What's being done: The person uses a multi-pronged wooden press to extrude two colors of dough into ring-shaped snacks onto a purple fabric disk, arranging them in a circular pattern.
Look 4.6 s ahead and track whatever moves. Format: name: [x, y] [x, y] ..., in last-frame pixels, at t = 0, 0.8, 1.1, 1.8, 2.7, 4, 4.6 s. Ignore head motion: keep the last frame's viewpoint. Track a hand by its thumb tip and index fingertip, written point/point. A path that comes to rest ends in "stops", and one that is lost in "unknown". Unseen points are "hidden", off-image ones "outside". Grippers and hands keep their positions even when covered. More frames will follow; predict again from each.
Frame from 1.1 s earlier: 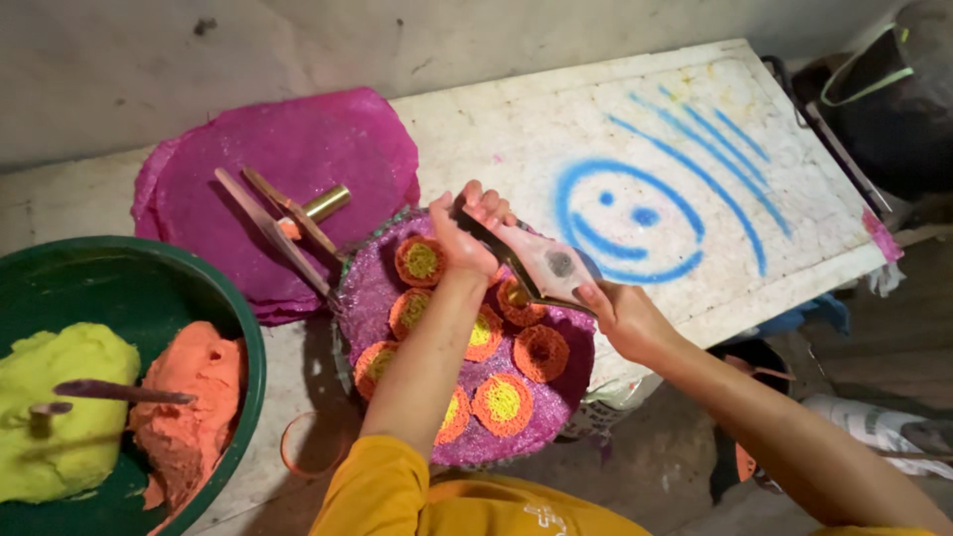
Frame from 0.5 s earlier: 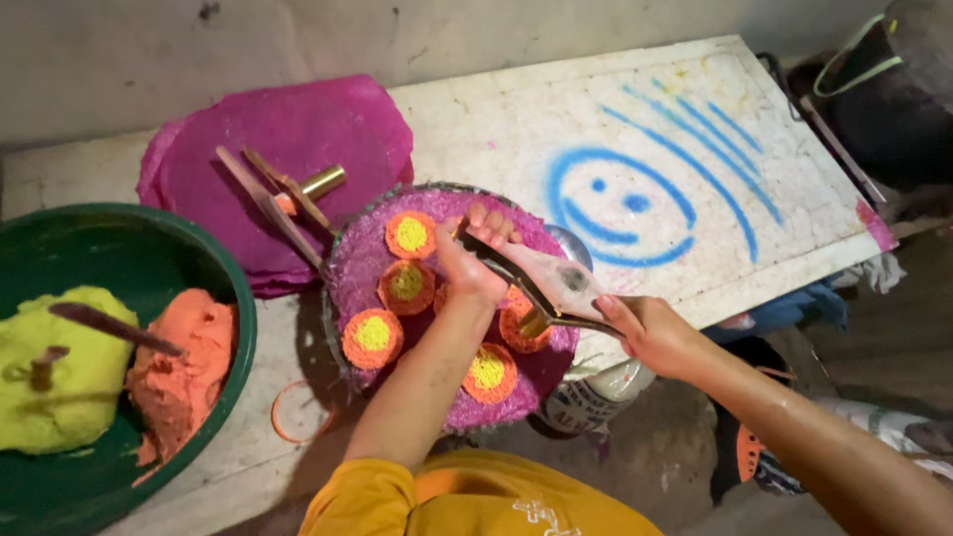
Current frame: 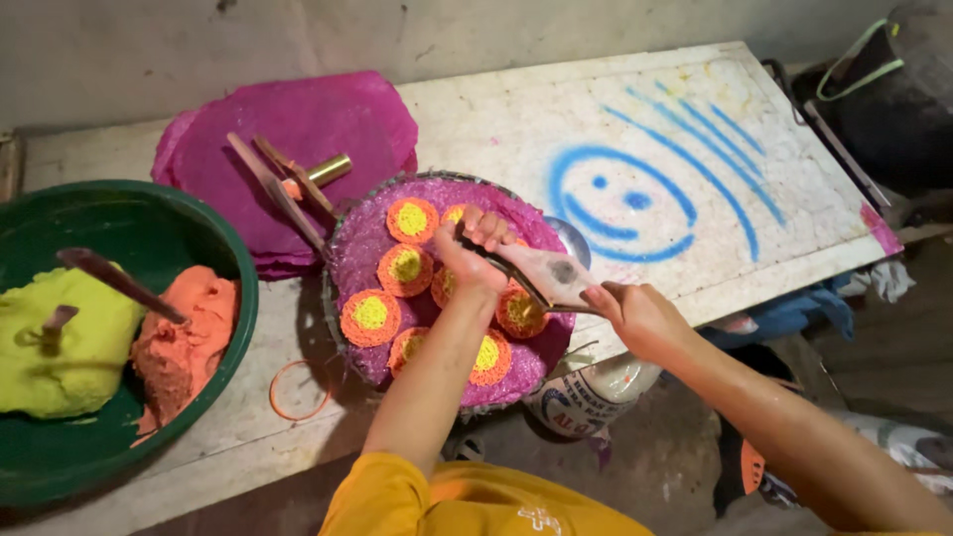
wooden dough press with brass barrel: [539, 278] [630, 258] [608, 271] [615, 277] stops
purple fabric disk with orange and yellow dough rings: [453, 292] [453, 292] [453, 292] [449, 295] [457, 305] [777, 211] [792, 165]
left hand: [453, 216]/[469, 230] [315, 337]/[311, 314] [327, 304]/[323, 282] [348, 283]/[334, 268] [346, 299]/[355, 280] [669, 196]/[687, 162] [708, 158]/[718, 139]
right hand: [590, 289]/[593, 299] [626, 298]/[658, 300] [620, 305]/[639, 287] [547, 296]/[558, 293] [546, 257]/[553, 230] [851, 157]/[852, 147] [859, 122]/[861, 119]

